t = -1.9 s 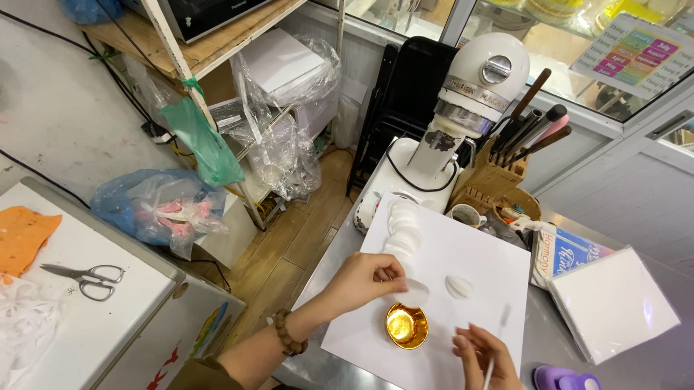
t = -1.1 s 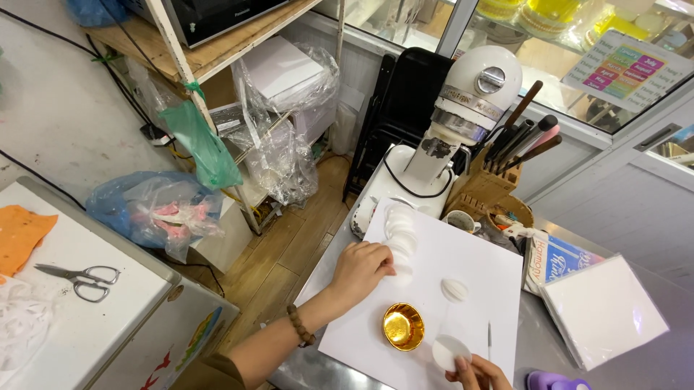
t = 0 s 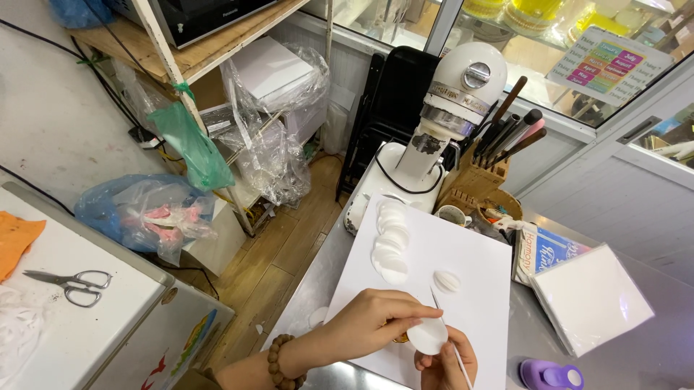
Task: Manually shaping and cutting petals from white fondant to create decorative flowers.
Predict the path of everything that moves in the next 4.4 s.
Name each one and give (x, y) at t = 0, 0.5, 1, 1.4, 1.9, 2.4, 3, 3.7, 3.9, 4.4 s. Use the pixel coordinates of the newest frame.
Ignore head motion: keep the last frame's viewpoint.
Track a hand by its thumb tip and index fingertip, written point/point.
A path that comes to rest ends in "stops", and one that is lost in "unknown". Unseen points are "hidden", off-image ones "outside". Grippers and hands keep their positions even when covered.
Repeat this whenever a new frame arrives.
thin white paintbrush: (452, 341) (434, 328) (467, 341) (456, 343) (451, 349) (439, 348) (430, 319) (431, 361) (443, 358) (455, 337)
white fondant petal: (427, 335) (432, 347) (430, 353) (429, 346) (413, 355) (411, 354) (374, 305) (396, 342) (385, 332) (352, 311)
white fondant petal: (427, 335) (432, 347) (430, 353) (429, 346) (413, 355) (411, 354) (374, 305) (396, 342) (385, 332) (352, 311)
left hand: (418, 322)/(438, 312) (418, 326)/(434, 317) (423, 353)/(431, 336) (419, 340)/(418, 333) (396, 376)/(404, 356) (392, 376)/(403, 347) (359, 306)/(370, 297) (379, 333)/(396, 325) (370, 328)/(385, 318) (346, 330)/(358, 288)
right hand: (449, 342)/(437, 329) (464, 342)/(444, 349) (430, 358)/(440, 351) (434, 347)/(438, 334) (424, 354)/(422, 343) (421, 371)/(416, 357) (401, 311)/(404, 317) (447, 368)/(421, 353) (434, 343)/(422, 339) (422, 330)/(417, 331)

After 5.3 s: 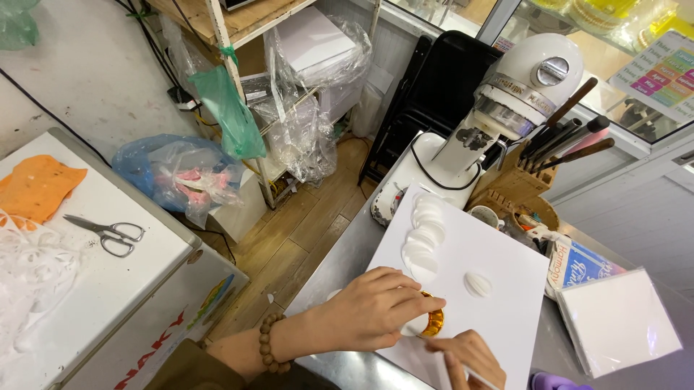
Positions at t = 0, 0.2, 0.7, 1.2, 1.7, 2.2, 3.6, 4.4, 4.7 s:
thin white paintbrush: (466, 368) (474, 358) (463, 364) (480, 360) (491, 354) (490, 348) (481, 349) (515, 362) (508, 351)
white fondant petal: (413, 324) (415, 326) (443, 366) (466, 358) (479, 333) (491, 324) (451, 365) (482, 348) (482, 348)
white fondant petal: (413, 324) (415, 325) (437, 363) (459, 356) (465, 329) hidden hidden hidden hidden
white fondant petal: hidden hidden (426, 267) (432, 263) (458, 292) (471, 314) (442, 362) (472, 347) (472, 347)
left hand: (399, 326)/(442, 299) (401, 327)/(443, 301) (419, 373)/(451, 337) (434, 276)/(433, 261) (449, 279)/(444, 276) (466, 309)/(458, 310) (437, 360)/(432, 337) (418, 272)/(411, 261) (418, 266)/(413, 253)
right hand: (448, 346)/(437, 340) (456, 336)/(446, 325) (454, 368)/(445, 359) (464, 366)/(465, 363) (470, 342)/(473, 335) (471, 328)/(468, 321) (457, 355)/(459, 357) (502, 344)/(505, 346) (487, 337)/(492, 335)

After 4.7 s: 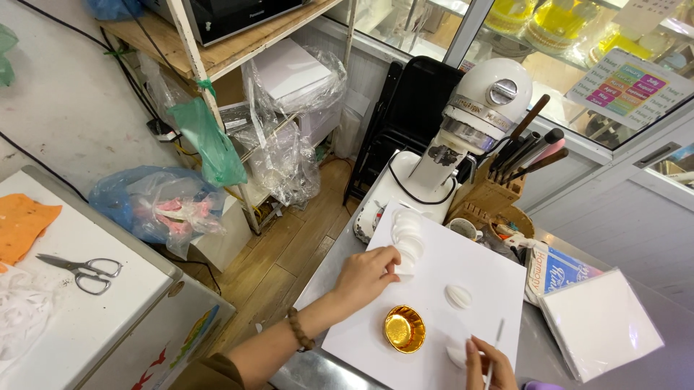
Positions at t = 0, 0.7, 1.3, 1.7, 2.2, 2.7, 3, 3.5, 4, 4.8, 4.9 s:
thin white paintbrush: (493, 356) (471, 369) (471, 345) (477, 352) (472, 357) (472, 351) (441, 329) (449, 373) (468, 372) (457, 360) (462, 360)
white fondant petal: (404, 272) (439, 326) (453, 348) (443, 347) (432, 344) (394, 305) (391, 304) (419, 344) (411, 342) (400, 328) (403, 328)
left hand: (398, 277)/(393, 264) (424, 308)/(445, 298) (437, 334)/(442, 302) (425, 371)/(438, 348) (413, 362)/(427, 333) (380, 310)/(392, 293) (374, 305)/(391, 290) (401, 338)/(420, 328) (397, 337)/(413, 326) (389, 335)/(428, 298) (390, 336)/(431, 301)
right hand: (472, 344)/(478, 342) (453, 339)/(446, 324) (479, 363)/(463, 337) (454, 351)/(461, 342) (457, 364)/(453, 350) (444, 324)/(428, 334) (413, 313)/(415, 315) (444, 374)/(452, 382) (465, 359)/(451, 352) (460, 345)/(440, 336) (458, 344)/(438, 331)

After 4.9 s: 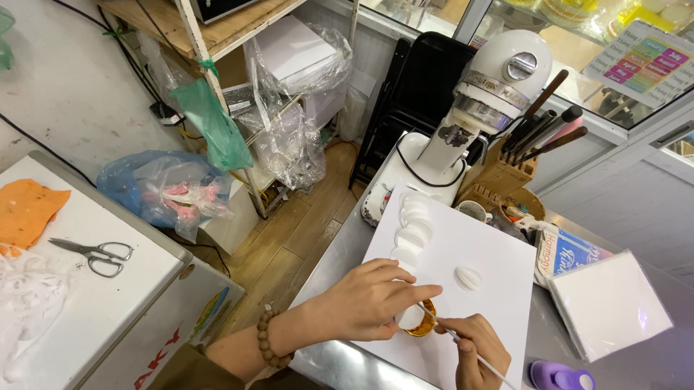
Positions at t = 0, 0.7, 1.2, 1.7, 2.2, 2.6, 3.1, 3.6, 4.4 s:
thin white paintbrush: (468, 347) (467, 359) (506, 354) (456, 338) (456, 342) (475, 345) (475, 343) (474, 333) (476, 332)
white fondant petal: (410, 316) (411, 314) (428, 317) (430, 349) (431, 347) (448, 343) (446, 337) (441, 307) (443, 307)
white fondant petal: hidden hidden hidden (407, 258) (407, 258) (406, 264) (414, 258) (444, 305) (445, 308)
left hand: (395, 323)/(438, 288) (398, 323)/(436, 286) (417, 338)/(425, 281) (420, 367)/(432, 319) (419, 361)/(440, 345) (404, 259)/(404, 249) (409, 253)/(403, 248) (437, 299)/(434, 295) (446, 313)/(445, 302)
right hand: (465, 330)/(444, 318) (463, 343)/(437, 340) (525, 371)/(518, 348) (448, 358)/(442, 352) (439, 348)/(439, 348) (457, 352)/(459, 352) (456, 346)/(457, 343) (449, 322)/(450, 317) (449, 322)/(450, 318)

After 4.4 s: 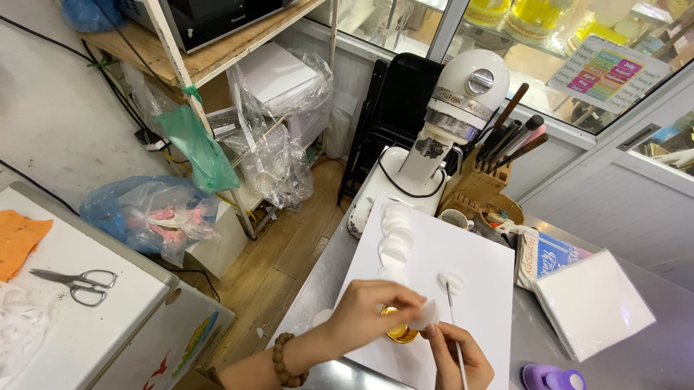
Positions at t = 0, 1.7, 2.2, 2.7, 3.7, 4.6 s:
thin white paintbrush: (457, 338) hidden (451, 316) (458, 317) (460, 336) (463, 340)
white fondant petal: (423, 315) (446, 347) hidden hidden hidden hidden
white fondant petal: (423, 315) (446, 347) hidden hidden hidden hidden
white fondant petal: hidden (390, 275) (418, 286) (432, 288) (423, 295) (425, 300)
white fondant petal: hidden hidden (397, 276) (416, 288) (423, 295) (425, 300)
left hand: (421, 318)/(420, 308) (379, 278)/(379, 267) (392, 274)/(393, 261) (414, 280)/(409, 273) (407, 284)/(434, 270) (413, 284)/(425, 276)
right hand: (430, 330)/(431, 326) (453, 341)/(460, 333) (430, 292)/(427, 289) (436, 296)/(432, 296) (438, 303)/(433, 293) (443, 308)/(431, 295)

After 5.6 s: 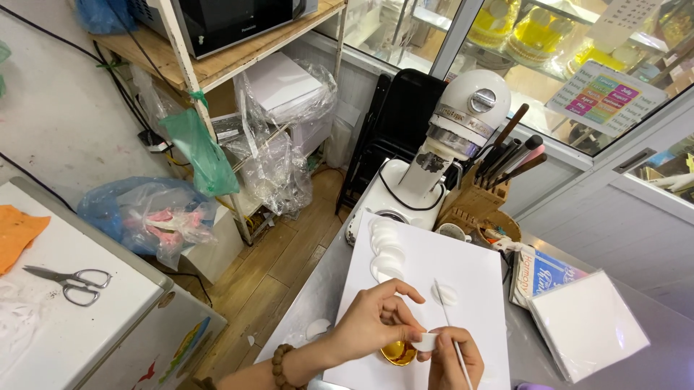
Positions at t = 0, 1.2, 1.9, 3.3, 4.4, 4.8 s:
thin white paintbrush: (453, 338) (441, 357) (450, 370) outside outside (439, 385)
white fondant petal: (425, 341) (412, 355) (372, 337) outside (421, 381) (389, 341)
white fondant petal: (425, 341) (412, 355) (372, 337) outside (421, 381) (389, 341)
left hand: (419, 332)/(420, 303) (393, 360)/(407, 332) (358, 336)/(374, 326) (384, 380)/(396, 338) (408, 388)/(405, 370) (383, 343)/(384, 325)
right hand: (444, 336)/(436, 335) (423, 368)/(420, 362) (436, 360)/(430, 361) outside outside (406, 389)/(424, 372)

